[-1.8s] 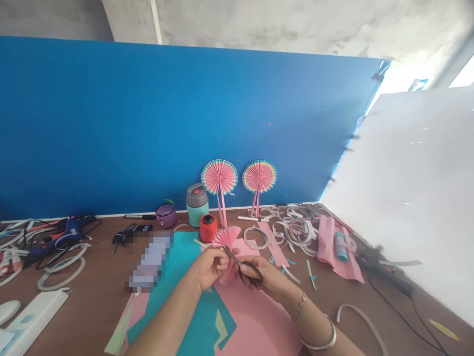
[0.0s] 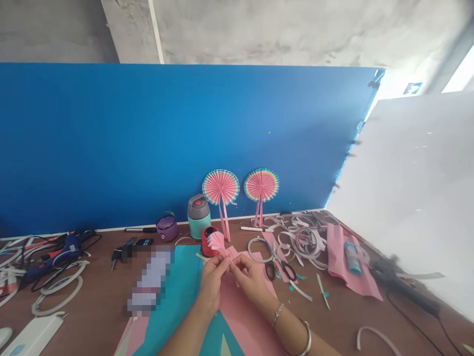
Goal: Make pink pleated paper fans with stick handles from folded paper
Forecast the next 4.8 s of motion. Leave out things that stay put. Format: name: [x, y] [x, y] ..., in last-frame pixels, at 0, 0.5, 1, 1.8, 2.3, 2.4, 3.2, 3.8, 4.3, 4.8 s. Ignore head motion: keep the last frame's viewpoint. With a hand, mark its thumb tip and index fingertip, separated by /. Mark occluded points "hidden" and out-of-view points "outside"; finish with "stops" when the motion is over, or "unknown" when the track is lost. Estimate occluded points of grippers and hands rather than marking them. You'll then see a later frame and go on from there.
pink pleated paper fan without handle: [223, 251] [221, 250] [222, 250] [224, 250] [226, 254] [226, 254] [224, 250] [235, 259] [226, 254] [224, 254]
left hand: [231, 257]/[229, 261] [235, 259]/[235, 259] [234, 257]/[232, 262] [233, 258]/[234, 263] [230, 258]/[228, 270] [229, 258]/[228, 269] [229, 256]/[230, 259] [231, 262]/[233, 258] [222, 252]/[224, 252] [226, 253]/[228, 264]
right hand: [229, 261]/[231, 272] [236, 264]/[235, 269] [238, 263]/[238, 270] [234, 262]/[235, 271] [229, 262]/[233, 274] [229, 263]/[233, 274] [232, 261]/[233, 271] [242, 255]/[240, 263] [236, 262]/[236, 257] [234, 264]/[238, 261]

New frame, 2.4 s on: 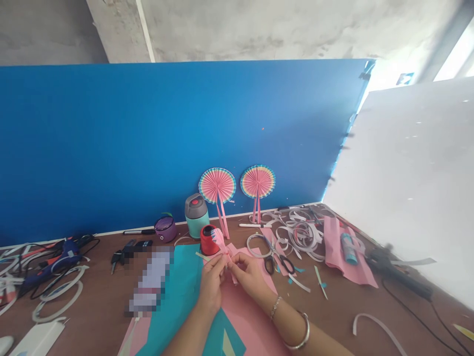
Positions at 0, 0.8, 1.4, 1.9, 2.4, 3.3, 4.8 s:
pink pleated paper fan without handle: [224, 251] [222, 248] [234, 256] [224, 251] [223, 252] [232, 252] [226, 253]
left hand: [228, 255]/[227, 266] [228, 254]/[229, 257] [229, 259]/[232, 256] [220, 250]/[223, 249] [224, 251]/[227, 261] [237, 263]/[235, 279] [226, 251]/[229, 262]
right hand: [227, 260]/[232, 271] [230, 258]/[232, 268] [240, 252]/[239, 259] [235, 259]/[234, 254] [233, 261]/[236, 257] [240, 254]/[242, 255] [240, 253]/[244, 254]

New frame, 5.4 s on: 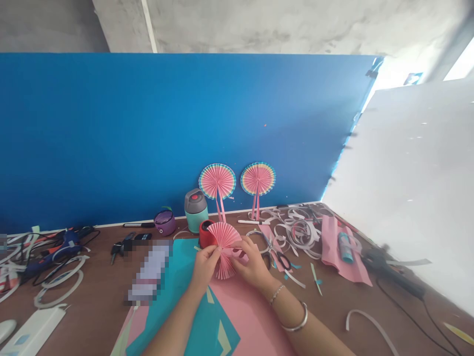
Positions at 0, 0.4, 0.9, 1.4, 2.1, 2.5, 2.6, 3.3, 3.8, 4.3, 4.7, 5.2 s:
pink pleated paper fan without handle: [223, 248] [223, 250] [223, 249] [221, 250] [224, 254] [226, 261] [226, 259] [225, 256] [222, 255] stops
left hand: [223, 247]/[223, 257] [225, 248]/[223, 259] [223, 247]/[223, 249] [221, 246]/[223, 247] [226, 248]/[225, 257] [229, 258]/[218, 265] [229, 256]/[219, 264] [226, 251]/[227, 257] [223, 249]/[223, 255] [224, 251]/[222, 257] stops
right hand: [234, 257]/[229, 250] [238, 254]/[232, 253] [236, 253]/[229, 251] [235, 254]/[228, 248] [238, 249]/[230, 249] [238, 250]/[233, 253] [239, 249]/[235, 253] [241, 249]/[242, 246] [240, 248]/[237, 248] [241, 248]/[237, 252] [239, 249]/[236, 250] [239, 250]/[237, 254]

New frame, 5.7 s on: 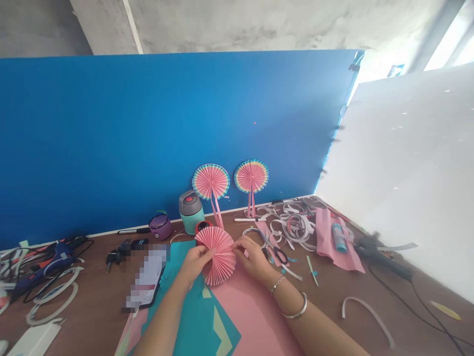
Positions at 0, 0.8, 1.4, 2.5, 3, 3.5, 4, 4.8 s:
pink pleated paper fan without handle: [216, 254] [217, 256] [215, 251] [218, 262] [215, 261] [220, 279] stops
thin white tape roll: [253, 237] [253, 237] [253, 237] [251, 236] [246, 241] [236, 251] [240, 250] [245, 251]
left hand: [218, 249]/[215, 259] [218, 252]/[211, 262] [217, 245]/[213, 255] [217, 260]/[218, 258] [213, 267]/[214, 258] [221, 275]/[224, 256] [219, 272]/[222, 275] [213, 267]/[215, 270]
right hand: [236, 248]/[234, 252] [237, 248]/[233, 251] [235, 246]/[232, 247] [255, 244]/[251, 246] [253, 245]/[250, 249] [240, 265]/[233, 263] [237, 265]/[238, 265] [248, 262]/[236, 253]

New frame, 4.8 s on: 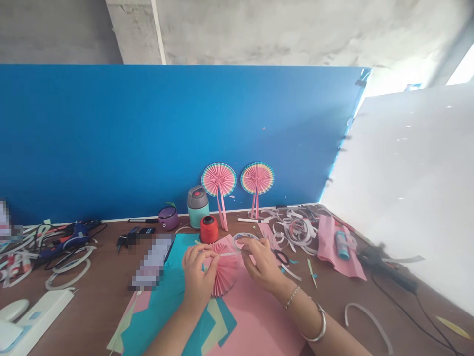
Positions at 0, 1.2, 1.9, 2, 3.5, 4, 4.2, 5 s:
thin white tape roll: [247, 242] [266, 233] [273, 233] stops
short strip of white tape: [226, 254] [220, 243] [229, 260] [229, 258] [229, 263] stops
left hand: [215, 256]/[217, 259] [206, 250]/[208, 252] [223, 261]/[227, 264] [220, 259]/[224, 255] [224, 271]/[223, 251] [225, 272]/[224, 252] stops
right hand: [249, 255]/[238, 245] [266, 238]/[263, 230] [239, 258]/[237, 265] [241, 256]/[239, 262] [238, 266]/[234, 268] stops

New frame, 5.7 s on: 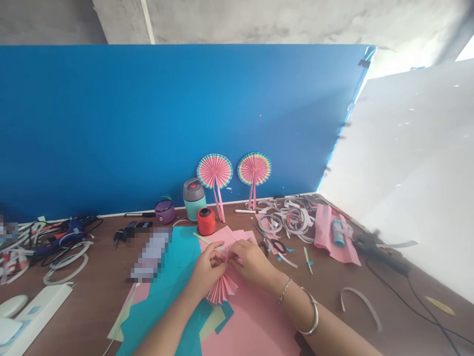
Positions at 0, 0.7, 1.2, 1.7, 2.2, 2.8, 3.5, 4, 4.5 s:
pink pleated paper fan without handle: [224, 273] [223, 272] [223, 271] [218, 257] [210, 257] [219, 260] [228, 265] [228, 262] [234, 264]
short strip of white tape: [227, 257] [231, 257] [231, 259] [225, 241] [224, 241] [224, 240] [236, 251] [234, 246] [239, 248]
left hand: [228, 263]/[226, 244] [226, 267]/[227, 245] [226, 269]/[228, 245] [223, 252]/[219, 235] [216, 250]/[216, 237] [224, 250]/[217, 233] [235, 262]/[231, 248] [232, 259]/[227, 243] [237, 264]/[236, 267]
right hand: [234, 259]/[231, 260] [239, 253]/[235, 247] [239, 248]/[239, 244] [237, 242]/[236, 238] [254, 230]/[252, 227] [229, 254]/[227, 250] [241, 233]/[241, 241] [232, 245]/[235, 237] [239, 243]/[241, 225]

